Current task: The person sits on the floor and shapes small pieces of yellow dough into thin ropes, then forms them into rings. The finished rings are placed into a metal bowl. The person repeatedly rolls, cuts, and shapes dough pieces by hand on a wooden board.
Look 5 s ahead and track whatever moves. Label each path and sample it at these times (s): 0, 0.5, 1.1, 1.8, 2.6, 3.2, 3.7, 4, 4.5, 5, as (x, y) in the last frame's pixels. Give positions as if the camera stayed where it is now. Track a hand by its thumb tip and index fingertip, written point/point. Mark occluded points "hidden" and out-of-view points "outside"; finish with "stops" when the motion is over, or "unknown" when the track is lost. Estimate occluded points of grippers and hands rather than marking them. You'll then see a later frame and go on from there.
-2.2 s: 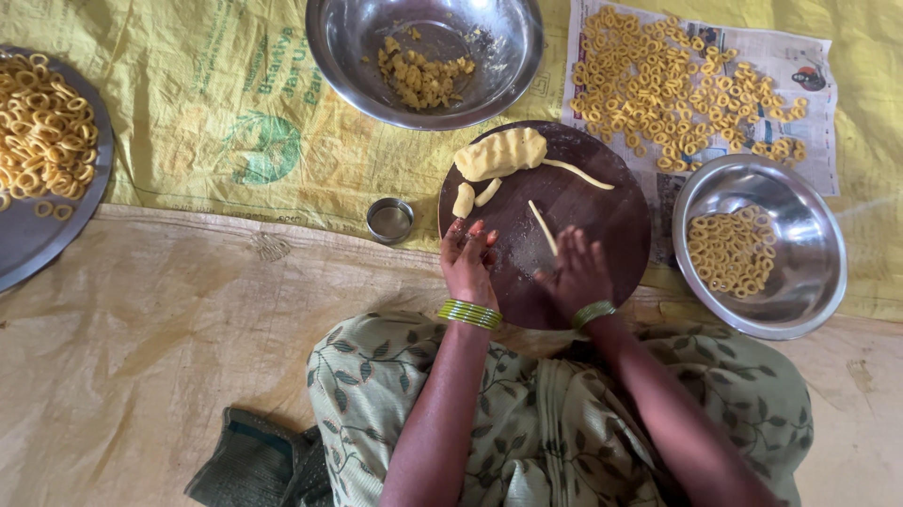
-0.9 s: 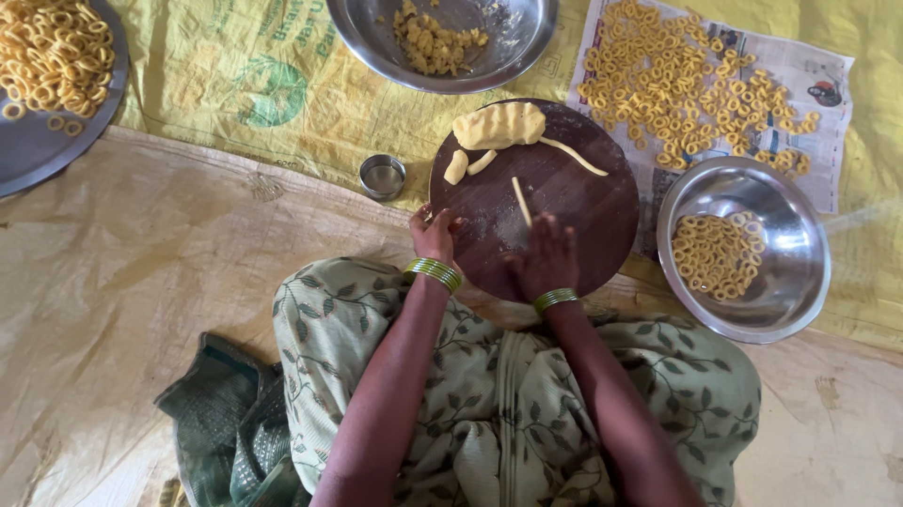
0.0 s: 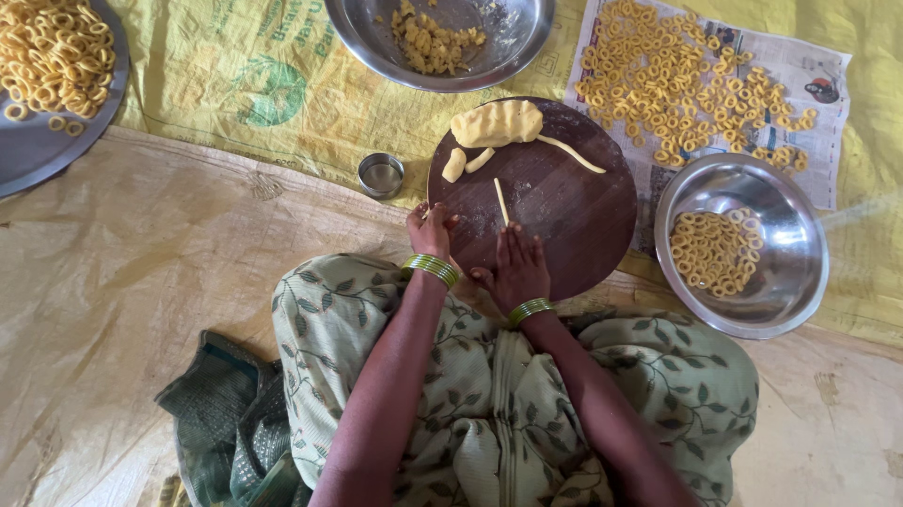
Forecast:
thin yellow dough rope: (502, 207) (502, 206) (504, 206) (526, 213) (516, 213) (513, 216) (513, 221) (536, 223) (535, 229) (540, 236)
right hand: (478, 267)/(509, 230) (479, 274)/(506, 232) (480, 272)/(512, 234) (511, 265)/(547, 235) (488, 289)/(522, 251) (488, 293)/(520, 257) (489, 303)/(520, 261) (511, 289)/(550, 258) (511, 298)/(551, 268) (519, 296)/(559, 269)

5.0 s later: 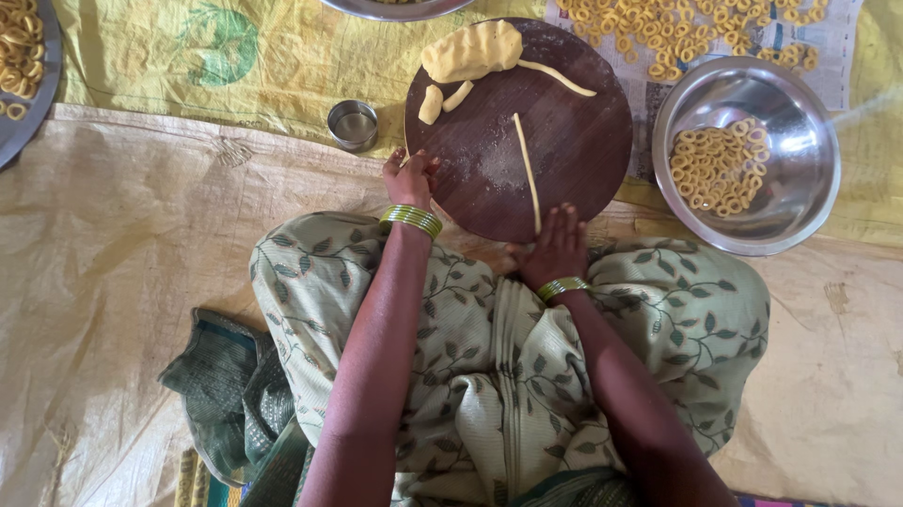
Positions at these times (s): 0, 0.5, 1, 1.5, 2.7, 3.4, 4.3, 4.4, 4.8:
thin yellow dough rope: (531, 176) (517, 186) (516, 165) (547, 150) (553, 145) (555, 136) (555, 135) (550, 142) (548, 143)
right hand: (512, 243)/(553, 210) (517, 225)/(551, 190) (489, 204)/(517, 170) (574, 136)/(577, 117) (509, 195)/(553, 168) (485, 200)/(532, 166) (485, 204)/(535, 175) (500, 203)/(556, 177) (497, 209)/(546, 180)

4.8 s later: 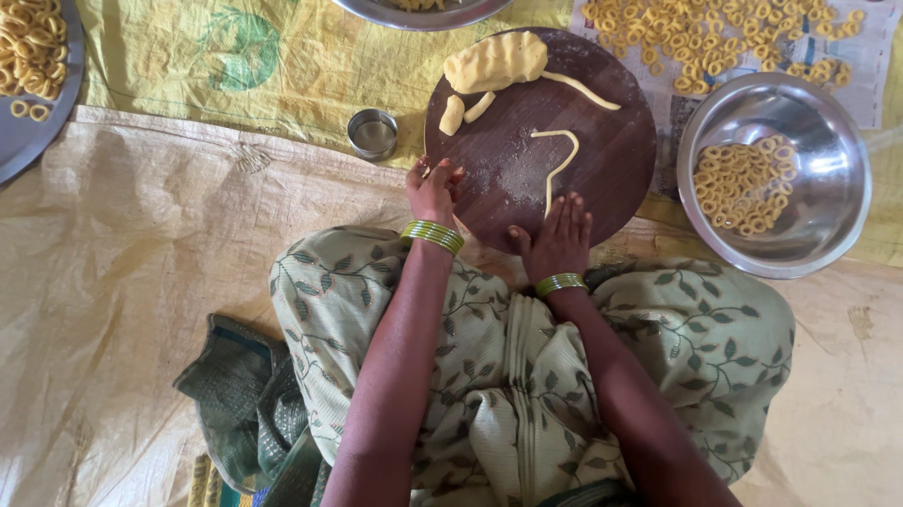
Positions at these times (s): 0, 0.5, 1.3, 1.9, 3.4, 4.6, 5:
thin yellow dough rope: (567, 161) (560, 164) (558, 166) (557, 165) (556, 165) (549, 169) (548, 171)
right hand: (514, 226)/(564, 197) (498, 242)/(545, 202) (511, 231)/(559, 199) (521, 219)/(560, 189) (519, 243)/(566, 215) (510, 257)/(556, 224) (518, 255)/(564, 224)

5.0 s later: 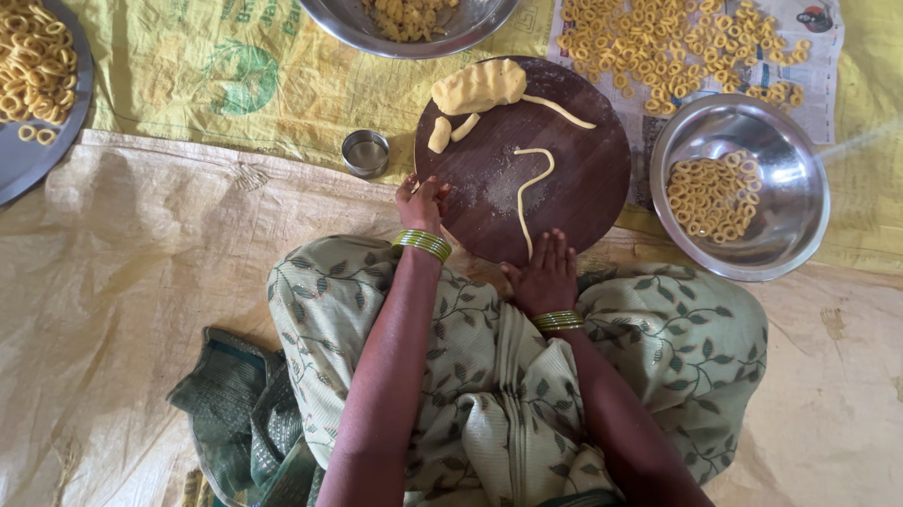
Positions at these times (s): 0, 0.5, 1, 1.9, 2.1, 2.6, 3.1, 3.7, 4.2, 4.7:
thin yellow dough rope: (532, 182) (533, 185) (531, 186) (554, 190) (553, 191) (555, 191) (542, 193) (542, 182) (565, 179) (565, 193)
left hand: (433, 182)/(415, 174) (433, 184)/(415, 174) (435, 182)/(415, 174) (436, 183)/(418, 176) (437, 183)/(418, 176) (436, 181)/(418, 177) (438, 183)/(418, 176) (506, 236)/(506, 219) (515, 233)/(512, 230) (517, 232)/(518, 227)
right hand: (506, 262)/(549, 232) (498, 271)/(539, 234) (504, 269)/(540, 237) (580, 203)/(592, 195) (588, 213)/(602, 204) (565, 222)/(565, 214) (553, 218)/(550, 203) (541, 156)/(540, 138) (597, 146)/(608, 144) (595, 192)/(593, 172)

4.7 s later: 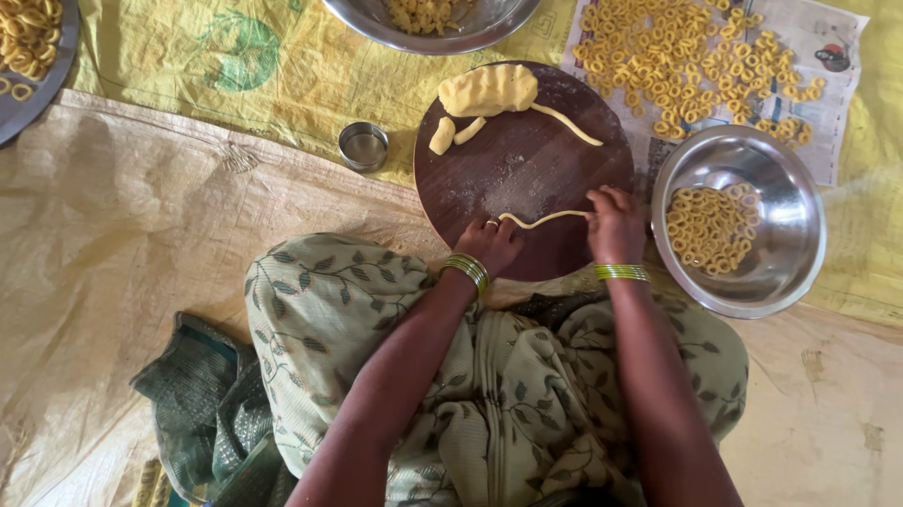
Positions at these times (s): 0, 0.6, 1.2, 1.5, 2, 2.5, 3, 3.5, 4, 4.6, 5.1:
thin yellow dough rope: (562, 214) (560, 216) (552, 193) (539, 186) (546, 184) (534, 181) (532, 184) (511, 180) (525, 189) stops
left hand: (509, 247)/(510, 241) (513, 242)/(513, 234) (437, 194)/(439, 175) (431, 187)/(420, 163) (420, 195)/(400, 175) (430, 192)/(414, 174) (423, 187)/(396, 168) (414, 179)/(395, 162) (411, 180)/(392, 163) (414, 187)/(394, 171) (412, 189)/(393, 172)
right hand: (592, 215)/(593, 195) (588, 216)/(585, 212) (594, 215)/(592, 203) (551, 212)/(555, 185) (457, 199)/(473, 149) (438, 199)/(462, 151) (464, 200)/(469, 181) (441, 190)/(443, 185) (475, 238)/(481, 185) (456, 227)/(474, 170) (441, 207)/(466, 155)

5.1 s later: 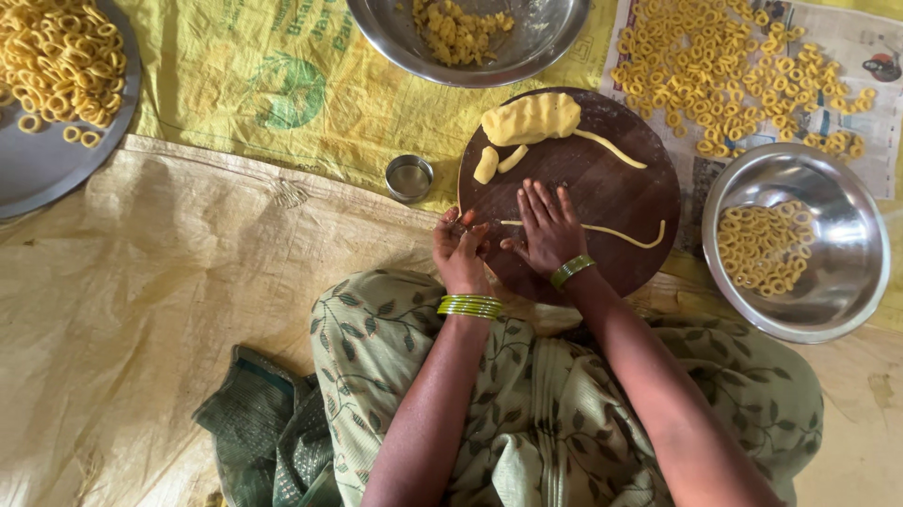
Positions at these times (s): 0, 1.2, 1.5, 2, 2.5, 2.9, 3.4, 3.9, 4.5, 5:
thin yellow dough rope: (591, 228) (571, 232) (558, 228) (579, 243) (581, 225) (588, 253) (573, 226) (568, 228) (571, 232) (591, 243)
left hand: (476, 226)/(456, 210) (482, 222)/(461, 208) (477, 222)/(456, 205) (481, 223)/(460, 204) (479, 221)/(459, 205) (480, 225)/(450, 207) (482, 223)/(437, 214) stops
right hand: (501, 241)/(524, 188) (496, 223)/(491, 207) (550, 195)/(557, 167) (516, 290)/(517, 236) (526, 234)/(540, 181) (525, 298)/(526, 243) (581, 222)/(597, 168) (544, 268)/(563, 217) (550, 274)/(566, 221) (643, 243)/(668, 197)

